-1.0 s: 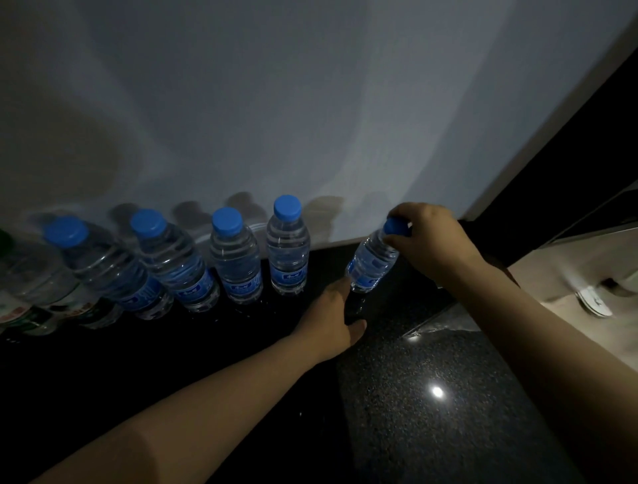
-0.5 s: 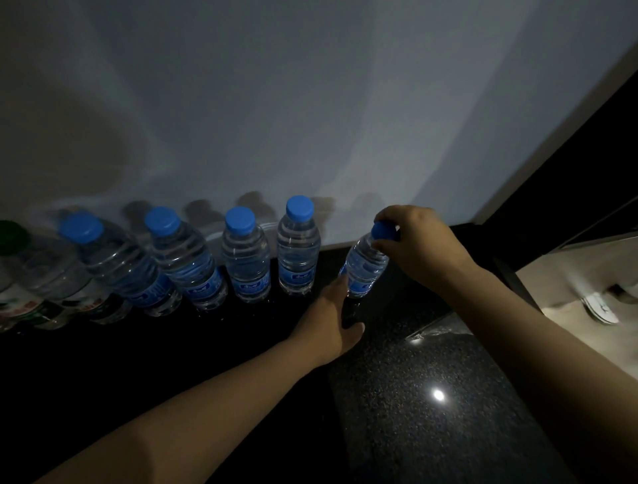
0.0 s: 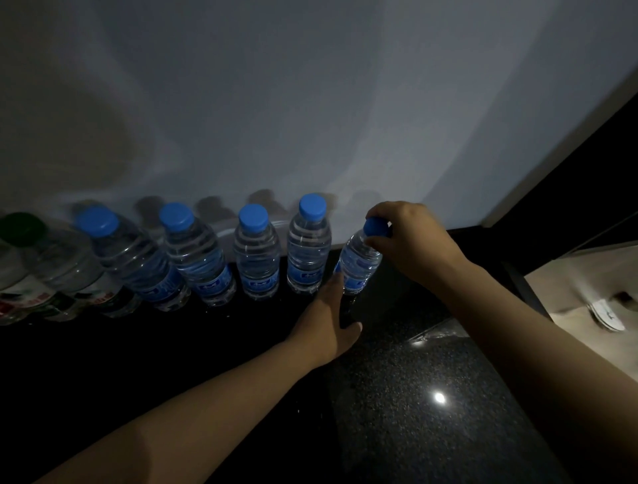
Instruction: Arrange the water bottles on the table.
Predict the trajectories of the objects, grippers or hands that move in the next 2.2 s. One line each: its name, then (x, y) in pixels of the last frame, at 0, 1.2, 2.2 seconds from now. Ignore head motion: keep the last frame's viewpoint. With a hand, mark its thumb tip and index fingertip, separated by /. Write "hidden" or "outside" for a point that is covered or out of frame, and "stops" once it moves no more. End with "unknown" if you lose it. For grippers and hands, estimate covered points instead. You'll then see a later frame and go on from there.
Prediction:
small water bottle with blue cap and blue label: (360, 257) (350, 255) (346, 257)
left hand: (362, 321)/(340, 266) (356, 318)/(331, 265) (342, 324)/(326, 278)
right hand: (370, 235)/(367, 216) (356, 234)/(355, 212) (363, 241)/(362, 206)

